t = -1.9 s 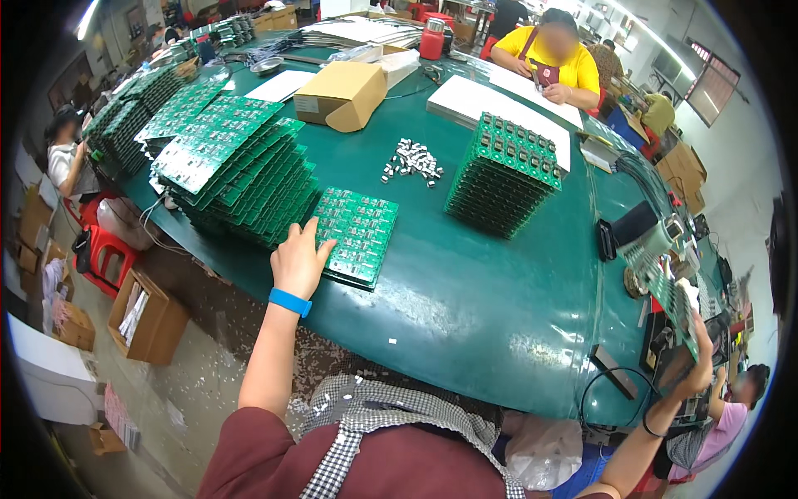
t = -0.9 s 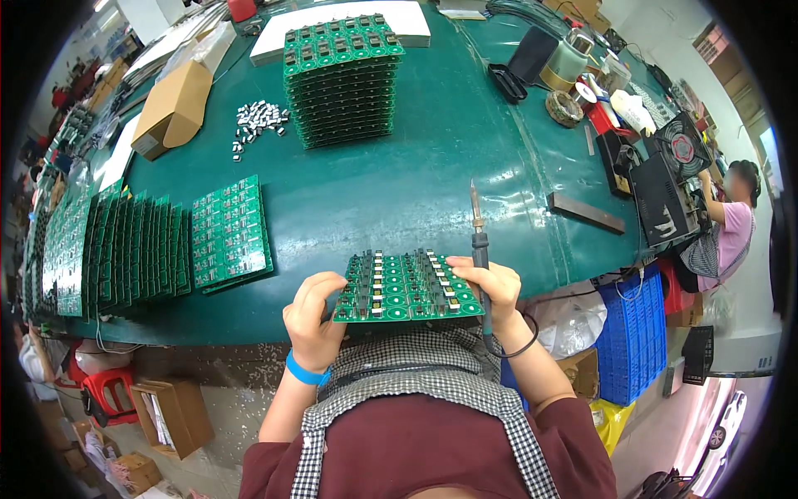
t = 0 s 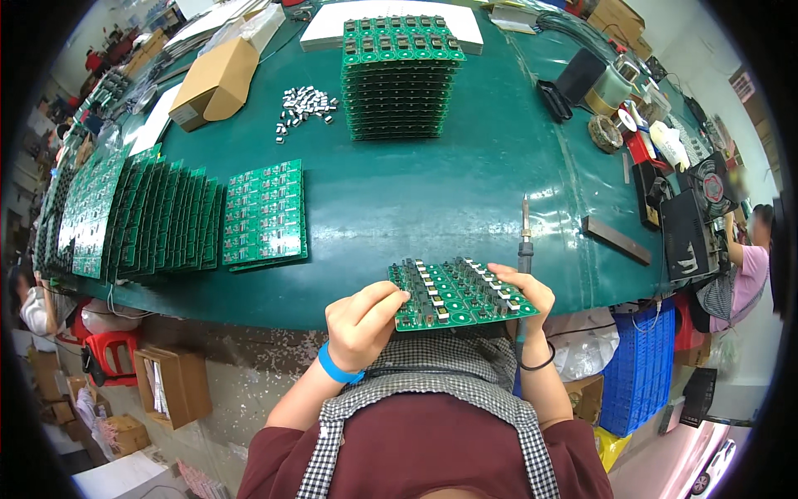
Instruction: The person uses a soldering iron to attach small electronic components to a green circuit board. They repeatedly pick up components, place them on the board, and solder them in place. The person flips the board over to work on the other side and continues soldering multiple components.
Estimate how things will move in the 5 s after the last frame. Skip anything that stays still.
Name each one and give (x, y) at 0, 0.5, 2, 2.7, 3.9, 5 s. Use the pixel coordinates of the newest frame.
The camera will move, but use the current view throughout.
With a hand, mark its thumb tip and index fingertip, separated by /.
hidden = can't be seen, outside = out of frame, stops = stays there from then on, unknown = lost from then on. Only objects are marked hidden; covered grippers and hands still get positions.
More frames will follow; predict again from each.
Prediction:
green circuit board panel: (458, 296) (452, 298) (443, 303) (441, 303) (442, 301) (437, 319)
soldering iron: (525, 264) (522, 267) (523, 277) (529, 278) (550, 288) (494, 251)
left hand: (387, 309)/(403, 292) (378, 304)/(393, 290) (380, 313)/(382, 299) (379, 313)/(381, 299) (381, 314)/(383, 299) (376, 333)/(385, 323)
right hand: (499, 287)/(500, 275) (495, 288)/(496, 279) (487, 338)/(503, 315) (487, 337)/(506, 309) (500, 319)/(522, 306) (470, 281)/(479, 264)

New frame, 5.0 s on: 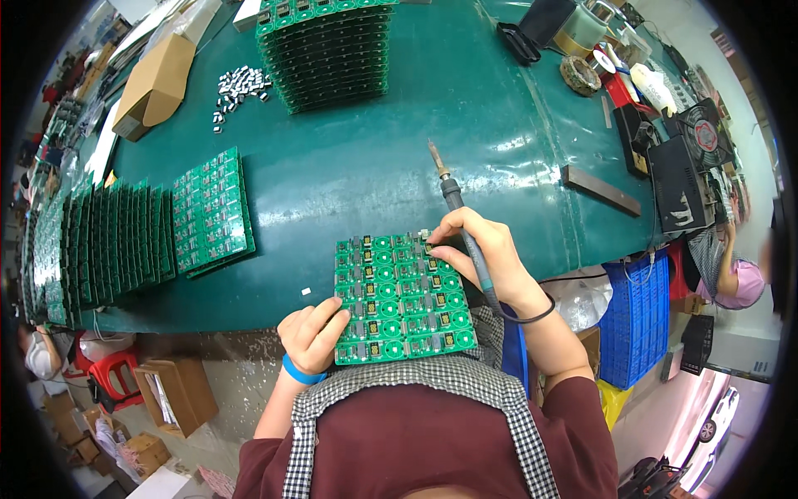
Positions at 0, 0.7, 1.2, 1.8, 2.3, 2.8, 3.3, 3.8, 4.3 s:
green circuit board panel: (401, 299) (400, 295) (400, 293) (400, 293) (399, 295) (400, 297) (403, 296) (399, 276) (398, 273)
soldering iron: (459, 215) (500, 223) (495, 231) (534, 253) (499, 285) (485, 274) (507, 250) (512, 226) (522, 220)
left hand: (340, 321)/(345, 310) (339, 316)/(338, 301) (342, 317)/(337, 298) (340, 318)/(338, 299) (339, 316)/(338, 303) (339, 318)/(344, 307) (339, 317)/(345, 303) (330, 293)/(331, 275) (331, 286)/(327, 270)
right hand: (436, 252)/(443, 232) (469, 252)/(475, 237) (459, 269)/(468, 247) (484, 289)/(503, 274) (448, 345)/(470, 324) (454, 326)/(460, 304) (470, 292)/(482, 275) (465, 264)/(480, 245) (469, 254)/(492, 237)

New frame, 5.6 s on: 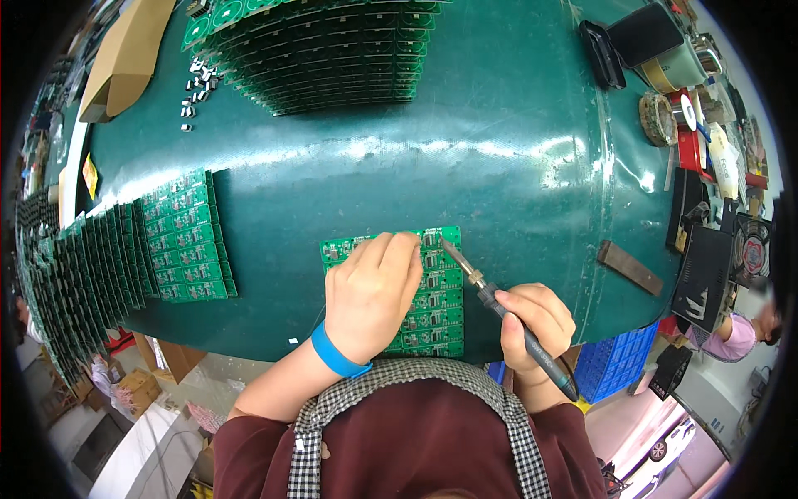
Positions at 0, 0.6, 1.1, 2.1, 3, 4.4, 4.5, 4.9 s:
soldering iron: (504, 309) (498, 309) (503, 317) (488, 328) (491, 346) (495, 374) (493, 376) (487, 379)
thin solder wire: (425, 240) (427, 239) (421, 244) (429, 259) (430, 280) (429, 308) (429, 311) (435, 311)
left hand: (408, 253)/(409, 245) (411, 256)/(414, 246) (407, 256)/(412, 247) (412, 274)/(418, 264) (413, 290)/(420, 281) (413, 315)/(419, 313) (412, 318)/(417, 316) (419, 322)/(424, 320)
right hand: (498, 312)/(503, 294) (490, 311)/(492, 294) (498, 321)/(508, 300) (490, 329)/(491, 314) (492, 345)/(491, 332) (500, 375)/(497, 363) (498, 376)/(496, 363) (490, 378)/(488, 365)

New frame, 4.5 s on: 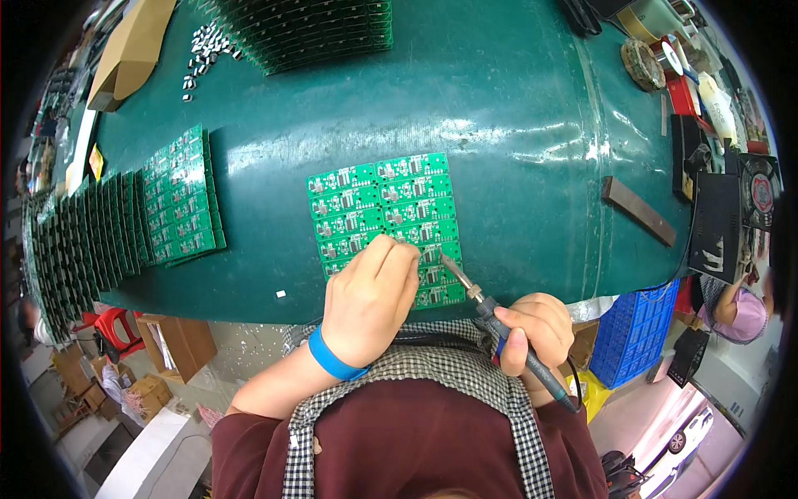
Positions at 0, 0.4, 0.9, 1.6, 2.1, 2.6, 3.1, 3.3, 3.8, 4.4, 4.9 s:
soldering iron: (501, 324) (495, 330) (500, 345) (491, 352) (494, 363) (490, 367) (486, 293) (443, 267) (422, 248) (427, 270) (419, 273)
thin solder wire: (424, 253) (431, 256) (429, 272) (434, 280) (432, 294) (436, 300) (368, 224) (336, 190) (347, 182) (352, 201) (355, 204)
left hand: (406, 265)/(411, 258) (414, 271)/(419, 265) (409, 284)/(411, 279) (418, 291)/(420, 287) (419, 304)/(419, 301) (417, 307)/(423, 306) (195, 196)/(190, 188) (326, 197)/(320, 192) (339, 195)/(331, 191) (341, 212)/(337, 206) (346, 217)/(341, 212)
right hand: (507, 325)/(503, 309) (499, 328)/(494, 313) (507, 343)/(501, 328) (497, 351)/(491, 336) (500, 363)/(495, 350) (496, 368)/(490, 355) (469, 326)/(496, 298) (445, 280)/(455, 256) (423, 254)/(426, 236) (438, 278)/(436, 263) (429, 280)/(428, 264)

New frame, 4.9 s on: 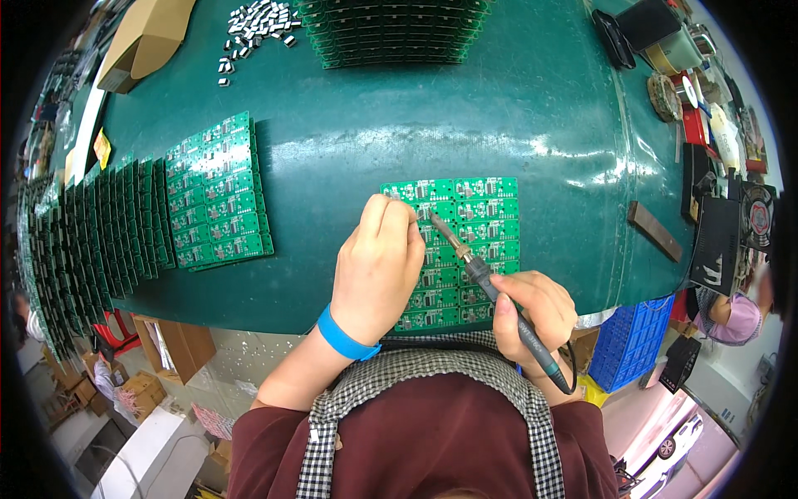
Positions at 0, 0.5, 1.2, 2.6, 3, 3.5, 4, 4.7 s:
soldering iron: (489, 286) (497, 311) (495, 320) (489, 324) (490, 336) (492, 348) (493, 358) (495, 361)
thin solder wire: (421, 215) (422, 233) (431, 247) (425, 253) (430, 263) (426, 275) (433, 283) (426, 291)
left hand: (409, 227)/(408, 222) (406, 242)/(406, 235) (411, 261)/(411, 255) (408, 266)/(411, 261) (412, 273)/(416, 271) (412, 283)/(415, 280) (412, 292)/(414, 290) (412, 301)/(413, 298)
right hand: (496, 292)/(499, 278) (503, 314)/(503, 299) (504, 330)/(504, 316) (497, 329)/(496, 318) (498, 341)/(497, 330) (498, 347)/(496, 337) (498, 359)/(498, 349) (502, 365)/(500, 356)

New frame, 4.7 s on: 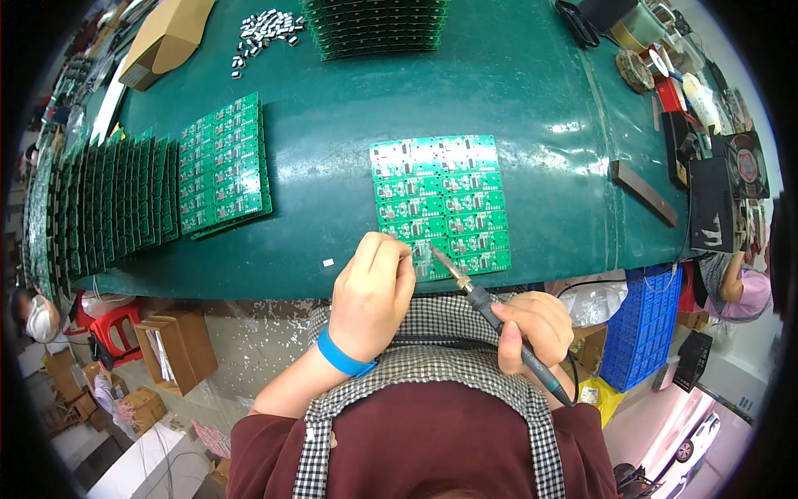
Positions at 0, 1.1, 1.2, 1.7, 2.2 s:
soldering iron: (493, 314) (490, 332) (490, 332) (486, 340) (537, 247)
thin solder wire: (416, 249) (420, 265) (420, 266) (427, 274) hidden
left hand: (404, 261)/(403, 254) (408, 275)/(408, 270) (409, 277)/(409, 271) (411, 285)/(417, 280) (401, 267)/(384, 244)
right hand: (501, 319)/(497, 308) (499, 333)/(494, 323) (498, 334)/(493, 324) (494, 342)/(489, 332) (515, 245)/(532, 211)

